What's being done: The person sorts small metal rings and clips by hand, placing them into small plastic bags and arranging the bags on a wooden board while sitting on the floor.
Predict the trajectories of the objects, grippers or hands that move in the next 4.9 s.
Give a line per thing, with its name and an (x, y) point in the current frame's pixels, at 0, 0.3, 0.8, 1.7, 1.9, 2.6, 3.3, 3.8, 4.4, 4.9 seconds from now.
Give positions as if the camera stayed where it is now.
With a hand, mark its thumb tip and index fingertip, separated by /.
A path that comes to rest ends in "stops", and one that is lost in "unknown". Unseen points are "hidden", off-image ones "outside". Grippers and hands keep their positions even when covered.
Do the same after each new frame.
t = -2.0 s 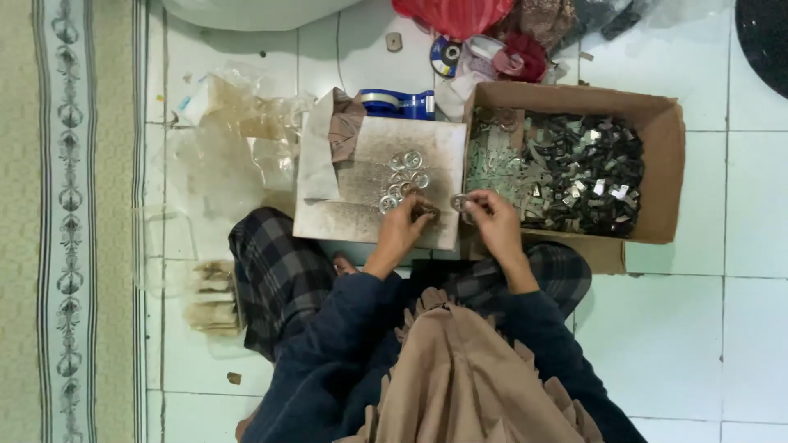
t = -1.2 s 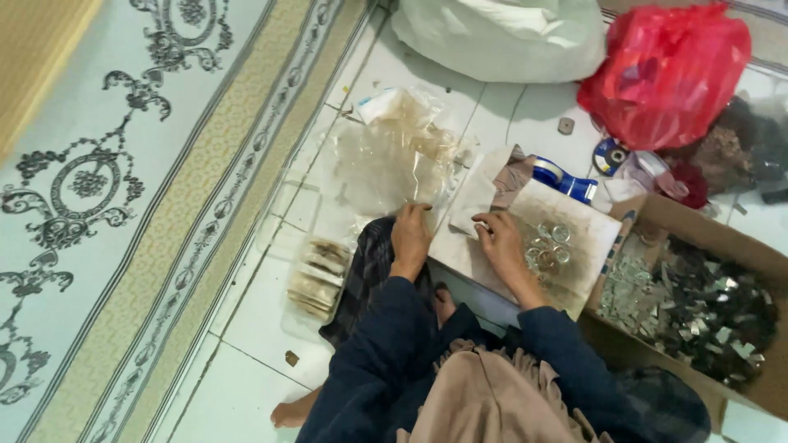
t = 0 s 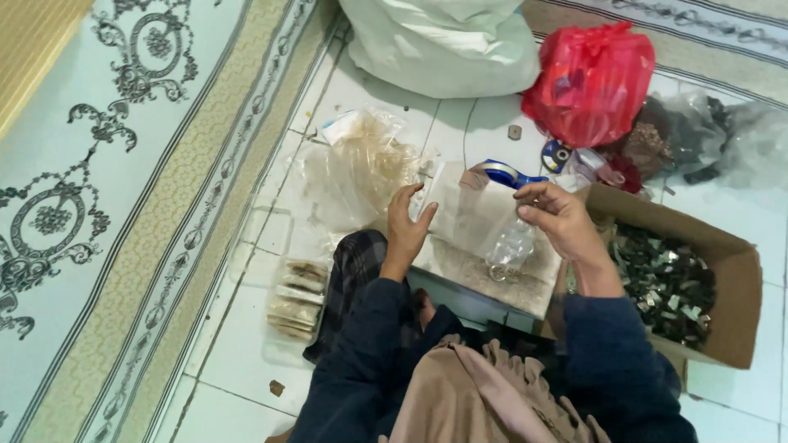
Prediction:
small clear plastic bag: (512, 240) (540, 258) (530, 258) (514, 247) (521, 247) (522, 246) (515, 241) (522, 240) (516, 241) (525, 242)
folded white and pink cloth: (453, 197) (474, 195) stops
left hand: (437, 204)/(421, 185) (557, 282)/(531, 242) (519, 252)/(524, 230) (496, 228)/(499, 222) (509, 230)/(507, 225) (517, 217)/(513, 220) (501, 222)/(496, 221) (508, 220)/(508, 218) (500, 219)/(501, 216) (507, 223)/(508, 221)
right hand: (519, 210)/(519, 190) (546, 235)/(553, 214) (536, 235)/(546, 212) (509, 233)/(514, 220) (507, 234)/(514, 226) (540, 231)/(546, 219) (515, 264)/(521, 252) (532, 233)/(534, 227) (528, 261)/(532, 245) (504, 262)/(507, 247)

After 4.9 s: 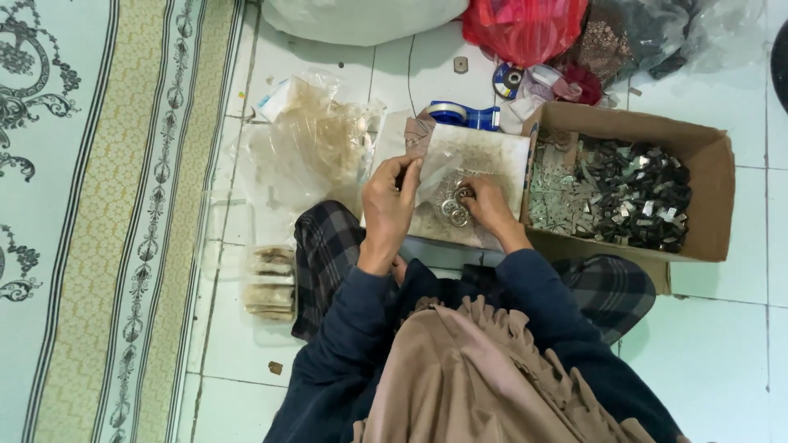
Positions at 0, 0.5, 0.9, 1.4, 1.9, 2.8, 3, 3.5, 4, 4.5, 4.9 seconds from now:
small clear plastic bag: (438, 176) (454, 180) (445, 176) (448, 180) (446, 178) (457, 175) (453, 177) (450, 174) (433, 167) (417, 165) (476, 132)
bunch of silver metal rings: (457, 207) (461, 204) (461, 204) (452, 206) (463, 185) hidden hidden hidden (422, 198) (418, 198) (444, 202)
left hand: (414, 160)/(417, 157) (434, 160)/(438, 158) (421, 155)/(427, 156) (426, 159)/(428, 158) (423, 159)/(425, 158) (435, 154)/(437, 153) (430, 157)/(432, 155) (425, 154)/(427, 154) (409, 145)/(413, 147) (389, 132)/(399, 121) (445, 216)/(431, 210)
right hand: (462, 199)/(462, 184) (498, 174)/(508, 163) (474, 165)/(475, 154) (455, 219)/(453, 199) (469, 188)/(475, 179) (468, 225)/(476, 208) (467, 196)/(470, 178) (470, 183)/(481, 168) (445, 143)/(451, 122) (428, 173)/(432, 168) (486, 127)/(493, 134)

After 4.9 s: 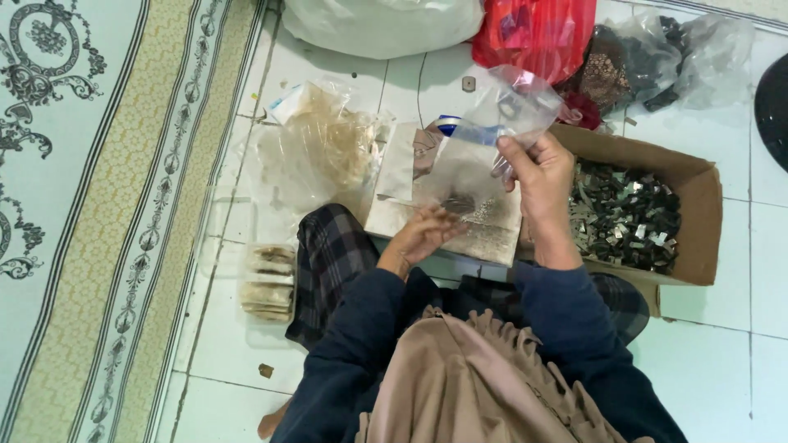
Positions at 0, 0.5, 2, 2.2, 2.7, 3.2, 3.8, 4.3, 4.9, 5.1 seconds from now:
small clear plastic bag: (490, 141) (505, 175) (534, 174) (536, 175) (500, 175) (493, 155) (459, 225) (465, 211) (459, 207) (459, 210)
bunch of silver metal rings: (459, 203) (475, 225) (463, 208) (462, 206) (457, 204) (457, 173) (462, 181) (466, 186) (459, 189) (460, 193)
left hand: (450, 224)/(438, 217) (473, 222)/(479, 231) (472, 217)/(469, 205) (467, 210)/(464, 202) (462, 208)/(460, 206) (454, 175)/(455, 171) (466, 214)/(482, 195) (448, 234)/(461, 225) (452, 241)/(462, 212) (442, 242)/(461, 219)
right hand: (500, 138)/(506, 145) (505, 174)/(522, 186) (543, 179)/(554, 182) (546, 179)/(556, 185) (530, 171)/(541, 166) (518, 150)/(529, 143) (473, 271)/(476, 263) (484, 246)/(484, 237) (466, 206)/(480, 185) (465, 213)/(472, 204)

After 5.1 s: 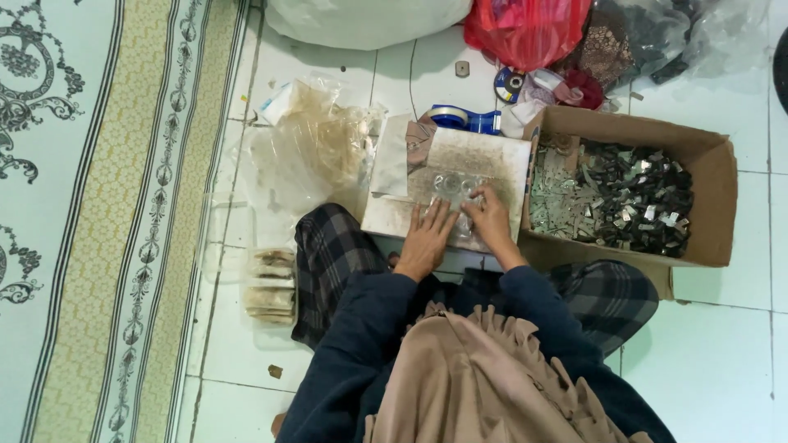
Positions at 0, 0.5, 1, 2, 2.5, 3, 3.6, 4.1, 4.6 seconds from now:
left hand: (441, 236)/(459, 212) (430, 228)/(434, 195) (421, 207)/(423, 187) (434, 229)/(453, 213) (427, 209)/(429, 192) (445, 225)/(452, 214) (434, 210)/(438, 207) (433, 217)/(433, 210) (439, 207)/(446, 205)
right hand: (463, 205)/(470, 195) (461, 215)/(457, 194) (462, 220)/(459, 202) (468, 234)/(460, 223) (472, 211)/(474, 198) (452, 226)/(455, 211) (464, 210)/(464, 204) (464, 218)/(467, 209) (468, 205)/(470, 198)

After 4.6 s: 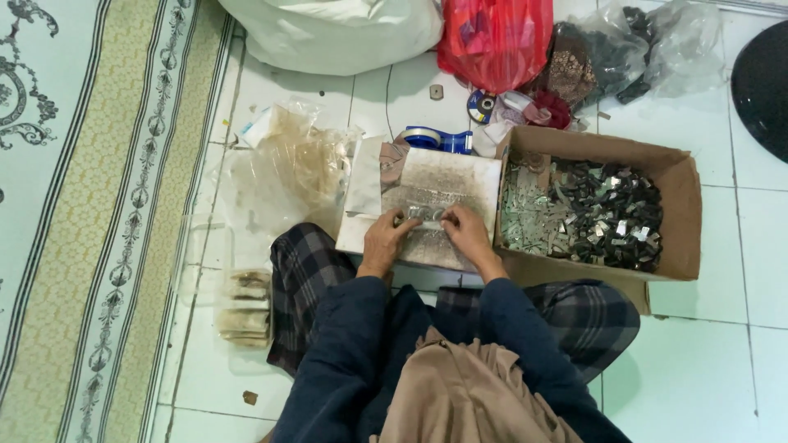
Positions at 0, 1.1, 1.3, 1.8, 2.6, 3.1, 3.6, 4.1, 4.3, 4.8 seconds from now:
small clear plastic bag: (425, 218) (430, 210) (431, 209) (431, 209) (430, 210) (426, 213) (422, 215) (429, 215) (427, 217) (381, 227)
left hand: (410, 226)/(418, 224) (405, 218)/(426, 211) (403, 217)/(426, 210) (407, 216)/(428, 209) (405, 216)/(427, 211) (408, 219)/(427, 213) (408, 223)/(423, 215) (408, 226)/(425, 218) (407, 227)/(423, 219) (375, 230)/(378, 224)
right hand: (440, 224)/(442, 216) (463, 143)/(464, 141) (461, 141)/(459, 141) (476, 136)/(473, 126) (473, 137)/(477, 126) (437, 213)/(419, 198) (440, 220)/(422, 202) (443, 219)/(443, 205) (441, 234)/(442, 223) (390, 233)/(397, 231)

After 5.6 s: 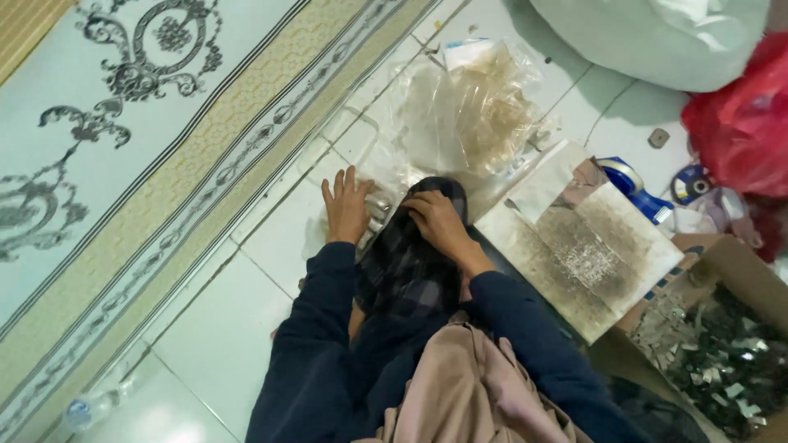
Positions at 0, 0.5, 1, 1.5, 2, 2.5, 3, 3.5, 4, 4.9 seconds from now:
small clear plastic bag: (379, 207) (366, 198) (366, 198) (366, 198) hidden hidden hidden hidden hidden hidden
folded white and pink cloth: (557, 182) (562, 182) (561, 175) (577, 169) (566, 179) stops
few silver metal rings: hidden hidden hidden hidden hidden hidden hidden hidden (593, 259) (574, 243)
left hand: (364, 210)/(371, 184) (544, 199)/(549, 181) (552, 169)/(544, 178) (546, 202)/(576, 185) (634, 252)/(654, 243) (691, 280)/(711, 273) (680, 279)/(680, 279) (680, 299)/(681, 298) (634, 259)/(628, 252) (679, 272)/(676, 264)
right hand: (410, 211)/(403, 205) (554, 211)/(548, 199) (555, 207)/(554, 196) (597, 285)/(594, 275) (705, 372)/(707, 364) (720, 311)/(719, 308) (690, 291)/(700, 285) (679, 309)/(689, 294) (698, 293)/(695, 297) (688, 273)/(687, 263)

